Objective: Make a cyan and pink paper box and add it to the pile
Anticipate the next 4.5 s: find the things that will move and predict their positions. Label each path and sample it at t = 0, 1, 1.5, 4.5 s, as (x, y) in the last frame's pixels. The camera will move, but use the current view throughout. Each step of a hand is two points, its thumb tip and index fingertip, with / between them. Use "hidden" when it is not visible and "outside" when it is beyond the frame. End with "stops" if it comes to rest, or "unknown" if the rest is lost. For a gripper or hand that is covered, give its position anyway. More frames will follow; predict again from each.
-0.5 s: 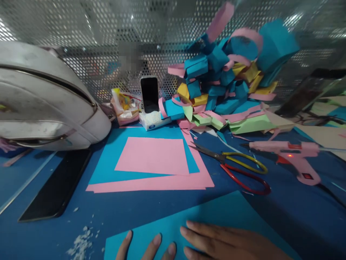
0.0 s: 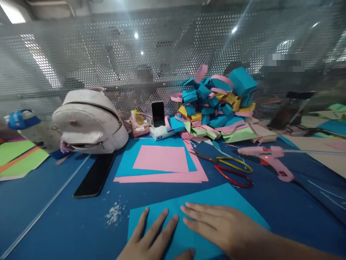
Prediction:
folded cyan paper sheet: (189, 220) (191, 242) (191, 244) (194, 230)
right hand: (207, 237)/(184, 223) (215, 243)/(185, 234) (216, 241)/(185, 233) (222, 248)/(187, 231)

